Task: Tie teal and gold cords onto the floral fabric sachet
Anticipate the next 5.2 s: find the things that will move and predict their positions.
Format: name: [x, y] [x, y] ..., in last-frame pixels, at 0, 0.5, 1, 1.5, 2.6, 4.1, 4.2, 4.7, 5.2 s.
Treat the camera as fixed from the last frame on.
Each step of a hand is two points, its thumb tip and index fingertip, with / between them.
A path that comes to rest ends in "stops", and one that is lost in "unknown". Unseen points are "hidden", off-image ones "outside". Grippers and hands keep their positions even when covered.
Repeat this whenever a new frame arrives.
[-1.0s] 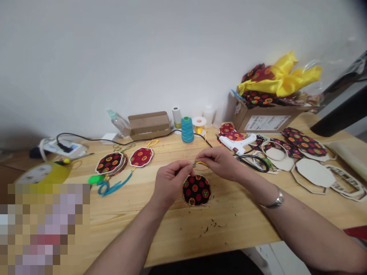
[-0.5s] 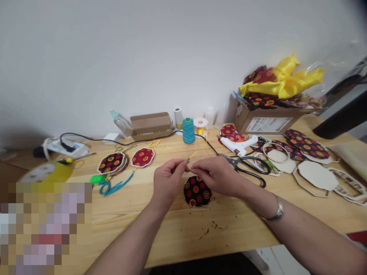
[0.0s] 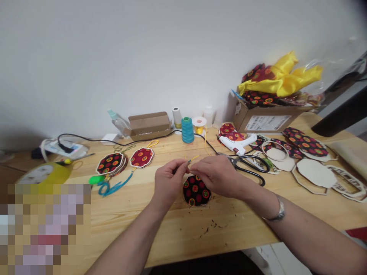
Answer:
yellow cord loop with teal tassel and gold thread: [189, 162] [198, 168] [189, 162] [189, 161] [190, 159] [187, 162] [187, 162] [191, 167] [193, 162]
left hand: [188, 164]/[191, 165] [196, 170]/[200, 172] [185, 162]/[190, 164] [187, 163]/[190, 164] [190, 164]/[192, 164] [185, 161]/[188, 168] [185, 161]/[189, 168] [191, 167]/[196, 170] [192, 164]/[193, 169]
right hand: [199, 170]/[193, 173] [198, 162]/[197, 165] [191, 166]/[195, 175] [193, 169]/[191, 174] [191, 161]/[192, 166] [194, 168]/[189, 172] [194, 168]/[190, 172] [196, 169]/[196, 172] [196, 160]/[196, 164]

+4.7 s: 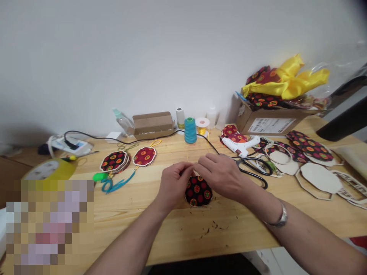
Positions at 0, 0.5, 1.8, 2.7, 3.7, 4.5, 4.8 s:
yellow cord loop with teal tassel and gold thread: [193, 167] [196, 162] [191, 160] [205, 178] [195, 165] [189, 160] [193, 162]
left hand: [194, 167]/[198, 171] [195, 164]/[196, 169] [190, 162]/[192, 168] [203, 177]/[203, 185] [194, 166]/[195, 173] [187, 161]/[190, 167] [192, 165]/[195, 167]
right hand: [199, 170]/[199, 172] [199, 161]/[199, 165] [197, 167]/[194, 171] [199, 164]/[198, 168] [200, 160]/[200, 164] [198, 170]/[195, 174] [196, 172]/[194, 175]

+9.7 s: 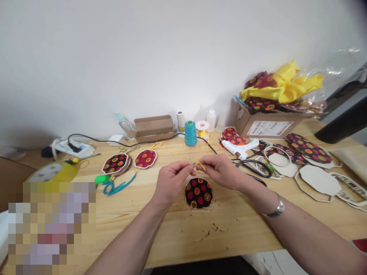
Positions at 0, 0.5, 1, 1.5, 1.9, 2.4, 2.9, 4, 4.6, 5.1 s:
yellow cord loop with teal tassel and gold thread: [195, 164] [192, 161] [190, 161] [178, 154] [177, 155] [178, 154] [178, 155] [182, 156] [182, 156] [200, 175]
black-handled scissors: [245, 167] [245, 167] [245, 167] [245, 167] [240, 168] [244, 171] [212, 183] [241, 172] [247, 171] [247, 171]
left hand: [193, 166]/[195, 170] [190, 164]/[192, 168] [188, 163]/[191, 166] [181, 157]/[181, 160] [180, 157]/[180, 160] [179, 157]/[180, 161] [180, 158]/[181, 161] [183, 159]/[185, 161] [182, 158]/[183, 161] [199, 177]/[200, 181]
right hand: [199, 166]/[199, 172] [199, 170]/[194, 174] [199, 172]/[196, 175] [201, 175]/[198, 177] [252, 170]/[244, 170] [255, 181]/[248, 170] [216, 188]/[220, 177] [238, 168]/[232, 163] [187, 179]/[183, 179] [199, 169]/[197, 174]

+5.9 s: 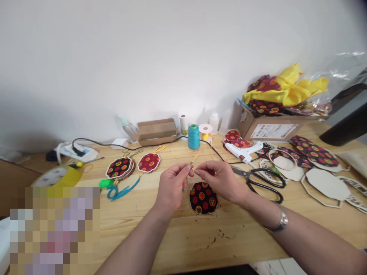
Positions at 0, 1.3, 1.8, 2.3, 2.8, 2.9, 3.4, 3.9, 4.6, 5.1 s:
yellow cord loop with teal tassel and gold thread: [192, 163] [191, 165] [195, 167] [196, 168] [196, 167] [196, 167] [196, 167] [196, 167] [200, 170] [200, 171]
left hand: [192, 166]/[193, 170] [193, 166]/[192, 171] [196, 170]/[196, 174] [197, 170]/[198, 174] [196, 168]/[197, 172] [195, 168]/[197, 173] [195, 168]/[197, 169] [196, 168]/[198, 170] [199, 172]/[202, 172] [199, 172]/[202, 174]
right hand: [197, 171]/[194, 176] [207, 162]/[199, 159] [204, 174]/[193, 174] [203, 174]/[195, 175] [200, 168]/[199, 171] [201, 168]/[198, 171] [201, 170]/[198, 174] [200, 172]/[199, 178] [199, 178]/[203, 182] [199, 179]/[204, 183]

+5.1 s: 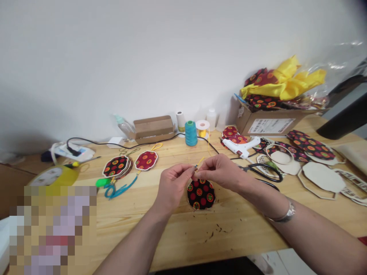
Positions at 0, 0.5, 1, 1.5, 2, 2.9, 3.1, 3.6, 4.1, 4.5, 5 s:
yellow cord loop with teal tassel and gold thread: [196, 167] [197, 168] [196, 167] [196, 166] [196, 166] [197, 166] [195, 164] [190, 161] stops
left hand: [196, 168]/[199, 170] [196, 171]/[199, 170] [195, 170]/[198, 169] [192, 169]/[197, 168] [193, 169]/[197, 168] [196, 170]/[197, 170] [195, 167]/[196, 173] [190, 163]/[190, 166] stops
right hand: [195, 176]/[200, 179] [196, 174]/[200, 179] [195, 174]/[196, 178] [194, 172]/[195, 176] [195, 172]/[197, 177] [193, 171]/[201, 177] [200, 156]/[201, 172] [195, 164]/[194, 169] [193, 170]/[190, 172] [193, 169]/[191, 174] [194, 168]/[194, 175]

